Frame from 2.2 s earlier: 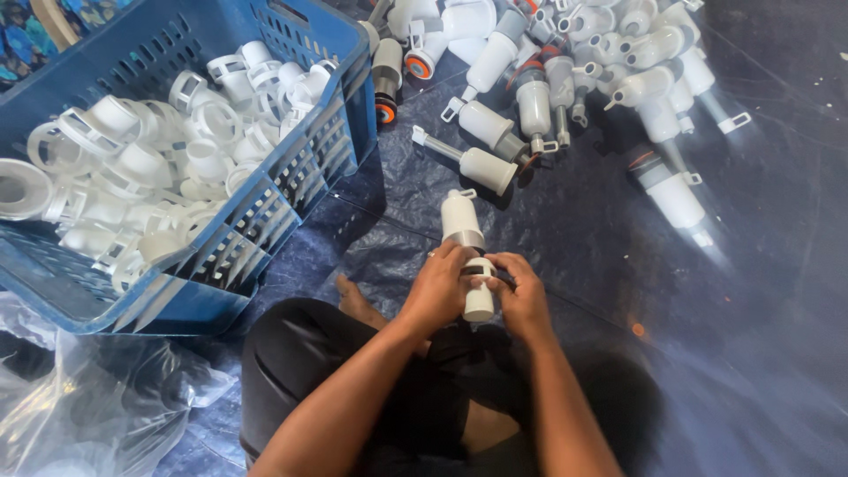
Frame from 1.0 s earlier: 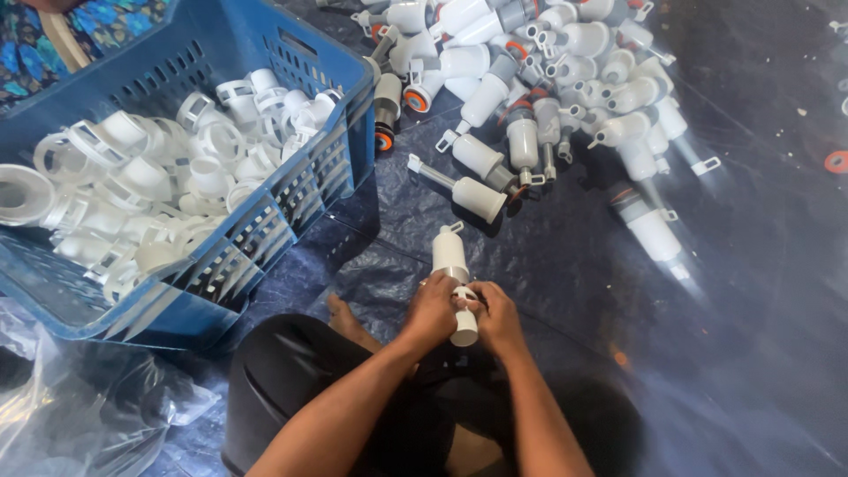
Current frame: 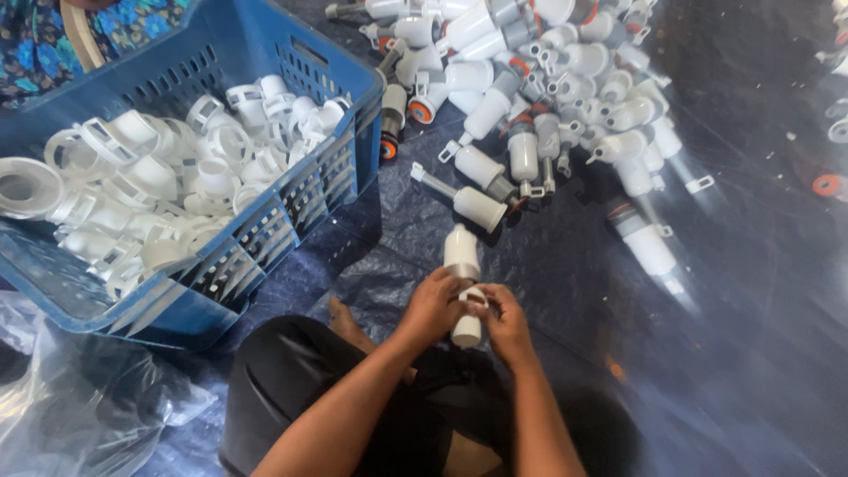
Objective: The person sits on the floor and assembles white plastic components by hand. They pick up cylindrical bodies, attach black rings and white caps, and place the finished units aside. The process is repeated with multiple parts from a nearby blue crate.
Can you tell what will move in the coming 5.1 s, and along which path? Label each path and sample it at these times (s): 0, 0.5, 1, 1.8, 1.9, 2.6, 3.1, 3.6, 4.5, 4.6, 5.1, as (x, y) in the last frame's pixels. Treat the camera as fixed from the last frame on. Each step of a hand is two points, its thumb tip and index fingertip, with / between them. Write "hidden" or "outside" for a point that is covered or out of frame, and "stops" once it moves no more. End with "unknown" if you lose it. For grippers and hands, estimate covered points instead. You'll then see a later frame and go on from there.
white plastic valve assembly with grey tube and slotted cap: (462, 272) (525, 221) (531, 218) (460, 260) (464, 254) (541, 191) (456, 255) (441, 248) (437, 253) (443, 255) (447, 250)
left hand: (473, 302)/(470, 279) (484, 321)/(480, 280) (486, 328)/(478, 279) (474, 307)/(469, 282) (468, 306)/(464, 285) (499, 322)/(502, 292) (470, 266)/(444, 229) (471, 271)/(437, 242) (465, 276)/(438, 249) (466, 277)/(443, 247) (463, 277)/(462, 257)
right hand: (472, 299)/(475, 285) (501, 325)/(514, 305) (519, 334)/(528, 309) (473, 305)/(475, 289) (474, 301)/(480, 288) (495, 304)/(505, 280) (458, 311)/(474, 294) (446, 303)/(469, 295) (442, 305)/(471, 292) (441, 310)/(467, 298) (443, 322)/(440, 314)

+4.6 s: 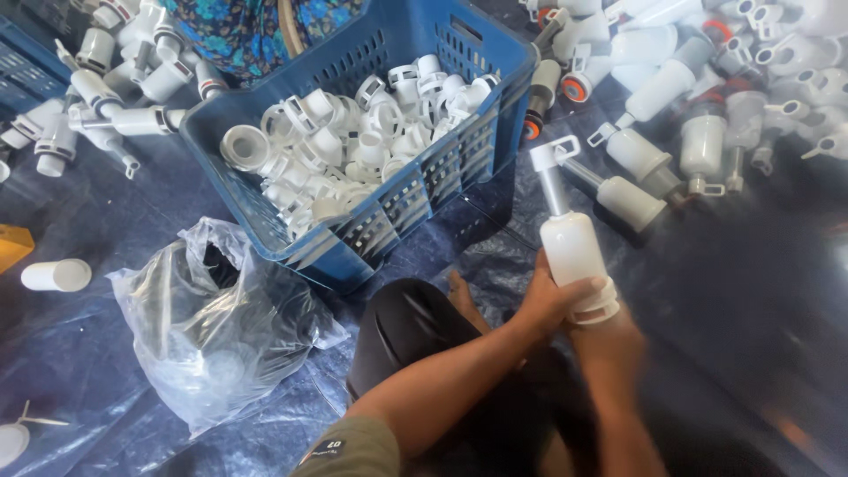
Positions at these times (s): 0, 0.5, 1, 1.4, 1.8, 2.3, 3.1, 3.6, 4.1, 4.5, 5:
white plastic valve assembly with grey tube and slotted cap: (572, 252) (577, 247) (569, 254) (574, 256) (579, 254) (591, 257) (587, 258) (578, 256) (586, 258) (585, 263) (589, 265)
left hand: (595, 279)/(573, 244) (591, 279)/(594, 257) (596, 283)/(572, 253) (605, 288)/(557, 259) (604, 287)/(570, 259) (607, 299)/(596, 254) (602, 297)/(593, 260) (599, 292)/(586, 261) (605, 303)/(599, 264) stops
right hand: (561, 309)/(593, 303) (560, 321)/(559, 313) (560, 311)/(584, 307) (579, 306)/(592, 308) (579, 309)/(596, 305) (572, 322)/(589, 322) (559, 332)/(567, 322) (557, 330)/(577, 318) (563, 338)/(569, 326) (561, 336)/(571, 324) (566, 339)/(577, 325)

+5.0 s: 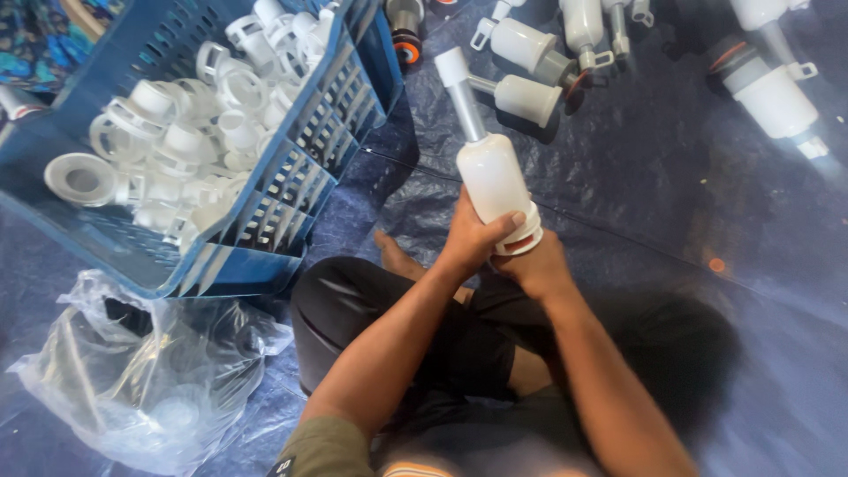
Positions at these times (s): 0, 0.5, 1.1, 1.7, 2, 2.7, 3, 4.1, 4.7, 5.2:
white plastic valve assembly with grey tube and slotted cap: (493, 178) (507, 173) (485, 169) (506, 156) (507, 160) (521, 167) (525, 160) (514, 167) (513, 169) (500, 176)
left hand: (517, 216)/(501, 176) (506, 230)/(504, 175) (502, 199)/(487, 170) (536, 203)/(515, 173) (553, 213)/(510, 164) (517, 224)/(521, 179) (527, 209)/(522, 173) (531, 214)/(516, 175) (528, 210)/(494, 165) (523, 213)/(501, 165)
right hand: (494, 258)/(502, 240) (495, 243)/(492, 243) (486, 246)/(503, 237) (532, 212)/(546, 187) (520, 215)/(530, 191) (513, 228)/(514, 206) (509, 232)/(508, 212) (493, 237)/(488, 216) (488, 231)/(493, 208) (482, 243)/(498, 232)

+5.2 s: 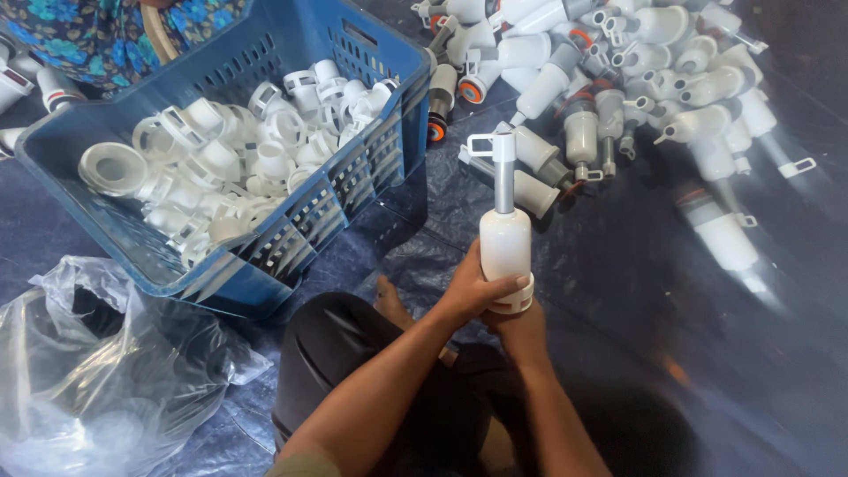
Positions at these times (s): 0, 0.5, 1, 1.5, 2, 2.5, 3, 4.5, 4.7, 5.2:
white plastic valve assembly with grey tube and slotted cap: (505, 245) (480, 236) (477, 245) (455, 248) (483, 244) (476, 236) (490, 239) (496, 250) (507, 261) (488, 249)
left hand: (524, 280)/(507, 236) (501, 256)/(501, 236) (508, 262)/(487, 239) (495, 255)/(450, 236) (502, 266)/(500, 247) (502, 260)/(499, 239) (509, 276)/(515, 252) (511, 295)/(519, 261) (504, 307)/(526, 279) (516, 284)/(486, 236)
right hand: (478, 302)/(492, 296) (482, 302)/(517, 285) (480, 297)/(507, 293) (481, 296)/(505, 293) (484, 329)/(477, 301) (484, 319)/(485, 296) (490, 320)/(494, 289) (472, 319)/(491, 292) (481, 322)/(478, 321) (481, 294)/(502, 282)

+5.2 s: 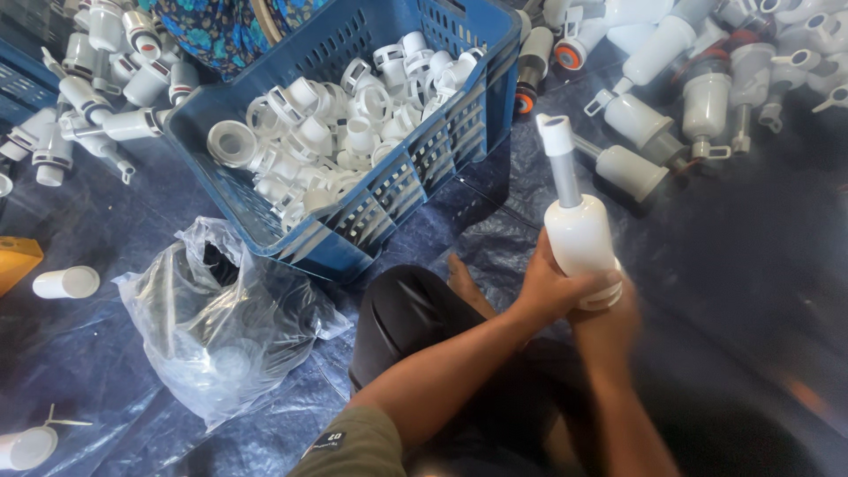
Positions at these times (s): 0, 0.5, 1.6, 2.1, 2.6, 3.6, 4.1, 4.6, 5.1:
white plastic valve assembly with grey tube and slotted cap: (579, 236) (591, 227) (579, 235) (594, 244) (569, 235) (575, 236) (576, 234) (601, 249) (576, 241)
left hand: (609, 276)/(578, 221) (600, 272)/(617, 255) (597, 280)/(609, 253) (603, 291)/(621, 269) (597, 269)/(591, 246) (604, 276)/(602, 248) (594, 273)/(602, 250) (608, 304)/(624, 274) (613, 266)/(589, 214)
right hand: (566, 283)/(592, 273) (566, 318)/(564, 294) (558, 325)/(560, 310) (575, 333)/(565, 316) (563, 300)/(589, 291) (565, 314)/(584, 293) (568, 323)/(565, 301) (572, 339)/(568, 320) (565, 294)/(599, 281)

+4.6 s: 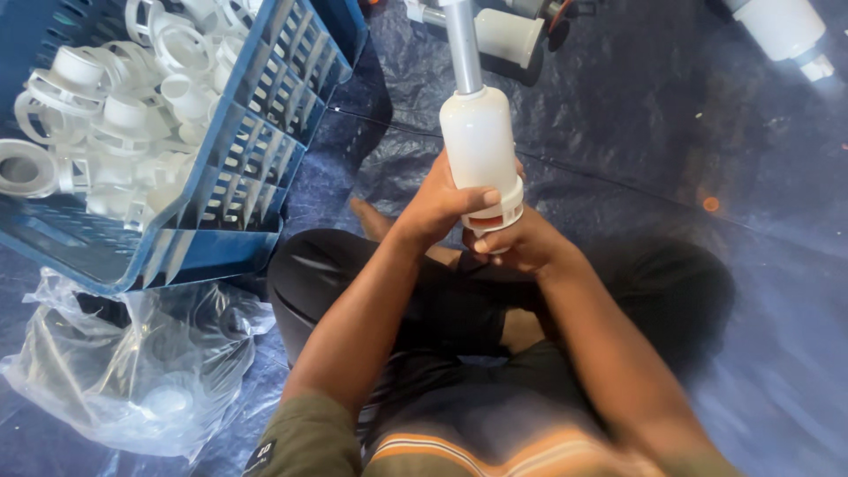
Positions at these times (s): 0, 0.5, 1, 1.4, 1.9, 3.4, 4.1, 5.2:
white plastic valve assembly with grey tube and slotted cap: (478, 139) (452, 139) (448, 147) (453, 146) (476, 170) (475, 160) (482, 160) (402, 122)
left hand: (496, 198)/(509, 157) (486, 156)/(452, 104) (475, 145)/(465, 112) (481, 142)/(462, 101) (480, 156)/(491, 115) (493, 166)/(476, 124) (475, 166)/(486, 122) (370, 113)/(420, 100)
right hand: (480, 243)/(472, 225) (464, 199)/(492, 172) (450, 230)/(459, 199) (455, 221)/(470, 197) (490, 267)/(459, 257) (465, 225)/(474, 208) (457, 230)/(457, 212) (517, 244)/(490, 209)

